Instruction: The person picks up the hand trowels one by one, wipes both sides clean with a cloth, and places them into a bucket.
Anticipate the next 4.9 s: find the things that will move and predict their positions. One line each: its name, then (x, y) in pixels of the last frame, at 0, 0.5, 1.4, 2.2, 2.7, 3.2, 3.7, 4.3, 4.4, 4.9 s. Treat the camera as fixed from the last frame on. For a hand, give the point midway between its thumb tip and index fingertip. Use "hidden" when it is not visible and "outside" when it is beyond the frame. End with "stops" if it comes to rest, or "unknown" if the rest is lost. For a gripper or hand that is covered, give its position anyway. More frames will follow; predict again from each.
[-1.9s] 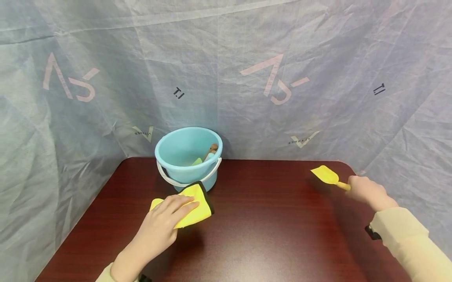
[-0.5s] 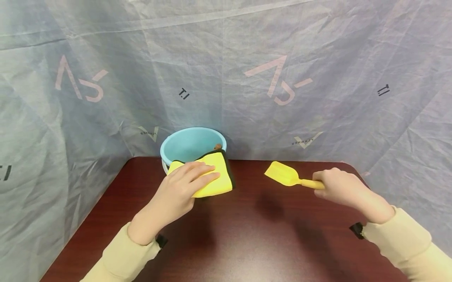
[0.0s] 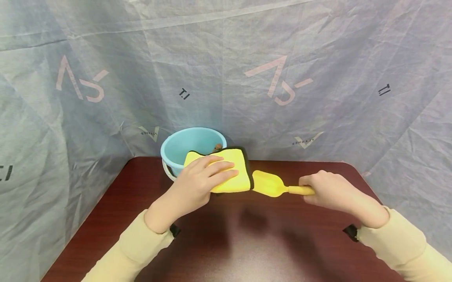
yellow cloth with black trim: (222, 170) (239, 177) (242, 188) (236, 189) (230, 189) (222, 191) (213, 192) (203, 185) (204, 183) (223, 180)
yellow hand trowel: (282, 187) (271, 197) (272, 200) (269, 202) (272, 203) stops
left hand: (224, 173) (245, 182) (251, 196) (246, 200) (240, 200) (230, 199) (217, 197) (201, 183) (202, 181) (216, 175)
right hand: (310, 196) (300, 201) (294, 204) (295, 205) (299, 206) (302, 206) stops

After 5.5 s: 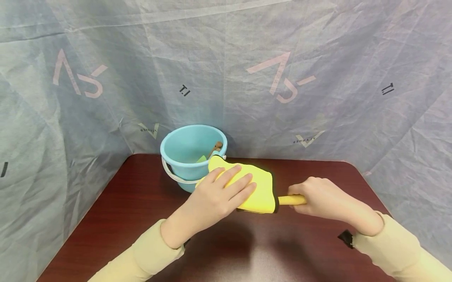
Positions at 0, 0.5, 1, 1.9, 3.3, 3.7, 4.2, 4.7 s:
yellow cloth with black trim: (244, 186) (244, 193) (243, 197) (230, 196) (200, 200) (198, 196) (207, 181) (224, 178)
left hand: (247, 185) (250, 195) (250, 203) (234, 200) (202, 203) (198, 199) (206, 182) (225, 179)

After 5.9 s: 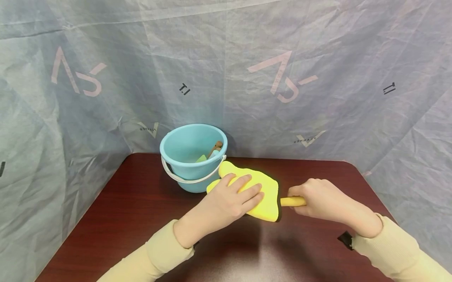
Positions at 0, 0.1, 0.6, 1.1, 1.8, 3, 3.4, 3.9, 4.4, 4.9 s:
yellow cloth with black trim: (247, 192) (248, 193) (248, 194) (247, 195) (240, 191) (221, 194) (213, 194) (201, 196) (196, 194) (196, 205)
left hand: (255, 194) (256, 194) (256, 198) (253, 201) (244, 198) (226, 198) (219, 198) (205, 199) (187, 198) (191, 198)

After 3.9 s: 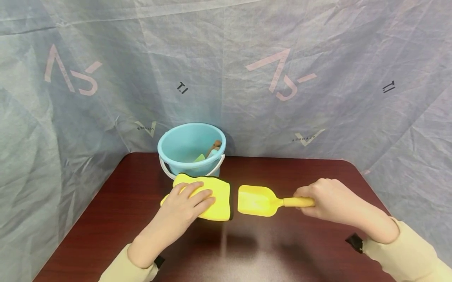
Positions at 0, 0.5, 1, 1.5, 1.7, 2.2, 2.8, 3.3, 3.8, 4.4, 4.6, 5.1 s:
yellow cloth with black trim: (201, 197) (196, 195) (196, 207) (209, 210) (215, 213) (234, 219) (252, 221) (251, 217) (250, 216) (237, 211) (232, 210) (223, 209)
yellow hand trowel: (276, 202) (278, 200) (279, 197) (279, 195) (278, 195) (275, 195) (271, 196) (269, 196) (268, 197) (271, 197) stops
left hand: (206, 201) (187, 200) (191, 200) (205, 195) (213, 197) (231, 201) (249, 202) (246, 196) (244, 195) (230, 194) (227, 193) (219, 194)
right hand: (305, 207) (308, 205) (310, 203) (305, 201) (305, 201) (302, 201) (295, 202) (292, 202) (289, 203) (295, 202) stops

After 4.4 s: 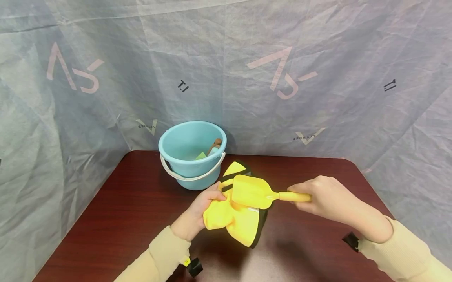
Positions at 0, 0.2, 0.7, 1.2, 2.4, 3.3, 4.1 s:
yellow cloth with black trim: (237, 209) (233, 208) (224, 207) (215, 208) (191, 208) (215, 217) (248, 228)
left hand: (230, 192) (228, 191) (220, 192) (209, 194) (183, 197) (213, 204) (247, 211)

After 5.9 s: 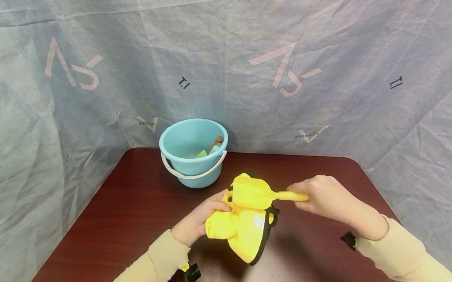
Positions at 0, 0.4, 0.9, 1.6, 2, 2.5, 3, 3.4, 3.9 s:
yellow cloth with black trim: (243, 221) (236, 219) (225, 214) (214, 211) (204, 208) (191, 205) (194, 209) (208, 214) (230, 220)
yellow hand trowel: (270, 195) (273, 196) (276, 196) (279, 199) (280, 200) (282, 199) stops
left hand: (237, 203) (231, 201) (220, 197) (207, 198) (197, 196) (183, 195) (190, 198) (207, 201) (230, 205)
right hand: (295, 199) (298, 200) (300, 201) (303, 204) (303, 205) (307, 203) stops

